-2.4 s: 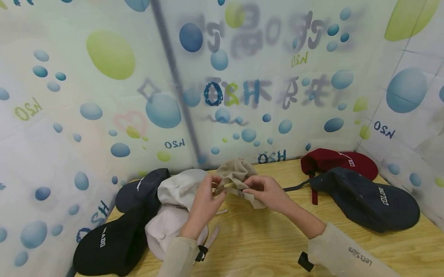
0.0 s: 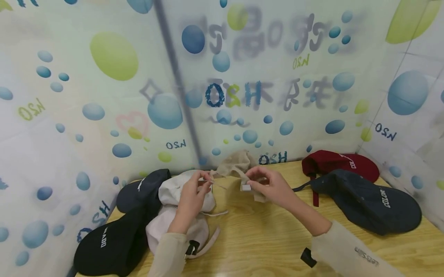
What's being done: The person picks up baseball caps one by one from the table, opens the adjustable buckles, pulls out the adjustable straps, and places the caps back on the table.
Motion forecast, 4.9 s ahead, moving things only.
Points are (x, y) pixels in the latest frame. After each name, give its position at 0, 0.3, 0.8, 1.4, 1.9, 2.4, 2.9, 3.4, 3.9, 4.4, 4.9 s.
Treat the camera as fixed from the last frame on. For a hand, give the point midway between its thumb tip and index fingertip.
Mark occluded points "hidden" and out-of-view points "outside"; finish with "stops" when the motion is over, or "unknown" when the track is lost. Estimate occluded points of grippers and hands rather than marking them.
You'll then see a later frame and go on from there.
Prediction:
khaki baseball cap: (237, 169) (251, 191) (250, 191) (268, 191) (269, 185) (272, 186) (279, 180) stops
white baseball cap: (182, 189) (182, 189) (182, 189) (182, 189) (182, 189) (182, 189) (182, 189) (190, 192) (193, 192) (197, 193) (209, 192)
left hand: (206, 181) (209, 181) (212, 186) (216, 199) (194, 189) (180, 187) (181, 194) (176, 192) (177, 182) (184, 166) (201, 164)
right hand: (244, 178) (244, 163) (248, 172) (262, 166) (260, 161) (257, 164) (239, 170) (223, 178) (227, 178) (227, 177) (216, 199)

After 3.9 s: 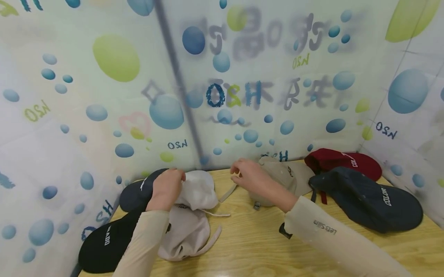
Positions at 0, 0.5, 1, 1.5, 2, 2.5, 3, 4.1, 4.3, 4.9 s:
white baseball cap: (194, 190) (197, 190) (208, 188) (214, 192) (219, 194) (221, 182) (219, 183) (217, 180) stops
left hand: (178, 181) (186, 165) (202, 164) (212, 166) (217, 171) (227, 197) (228, 199) (223, 195) stops
right hand: (228, 177) (228, 176) (216, 197) (233, 196) (235, 194) (234, 187) stops

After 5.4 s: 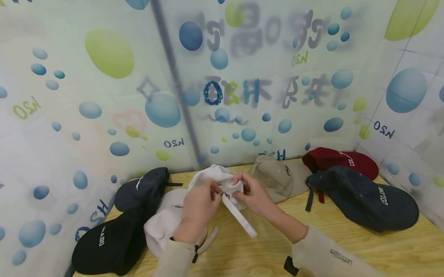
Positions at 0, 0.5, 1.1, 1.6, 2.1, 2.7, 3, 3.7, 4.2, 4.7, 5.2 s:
left hand: (214, 194) (216, 195) (217, 190) (218, 192) (218, 190) (211, 187) (206, 184) (212, 188) (202, 186) (211, 186) (208, 188)

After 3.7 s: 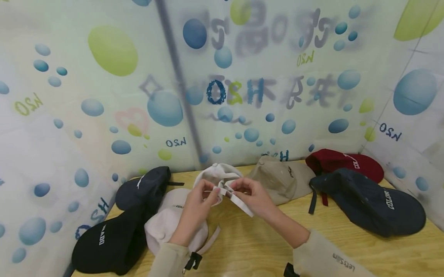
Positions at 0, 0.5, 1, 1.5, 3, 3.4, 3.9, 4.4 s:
white baseball cap: (218, 179) (219, 179) (220, 178) (220, 180) (213, 187) (209, 170) (213, 171) (208, 176)
left hand: (215, 189) (204, 186) (213, 187) (211, 189) (205, 160) (200, 137) (201, 143) (193, 157)
right hand: (228, 191) (232, 191) (228, 190) (231, 191) (237, 187) (244, 183) (253, 185) (252, 187)

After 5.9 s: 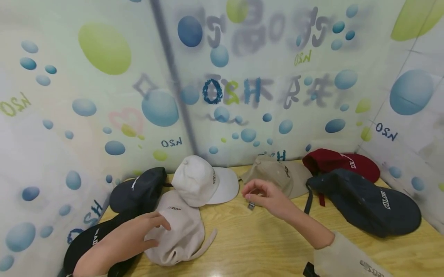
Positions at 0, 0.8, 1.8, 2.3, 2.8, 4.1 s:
pale pink baseball cap: (176, 229) (180, 230) (225, 241) (229, 219) (229, 202) (223, 188)
left hand: (160, 240) (160, 242) (200, 207) (213, 190) (229, 217) (226, 204)
right hand: (241, 195) (245, 194) (233, 223) (236, 209) (233, 198) (233, 202)

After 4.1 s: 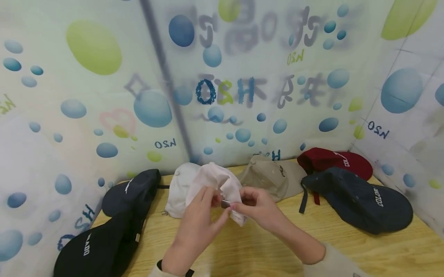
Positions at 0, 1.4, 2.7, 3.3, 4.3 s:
left hand: (220, 205) (205, 208) (218, 202) stops

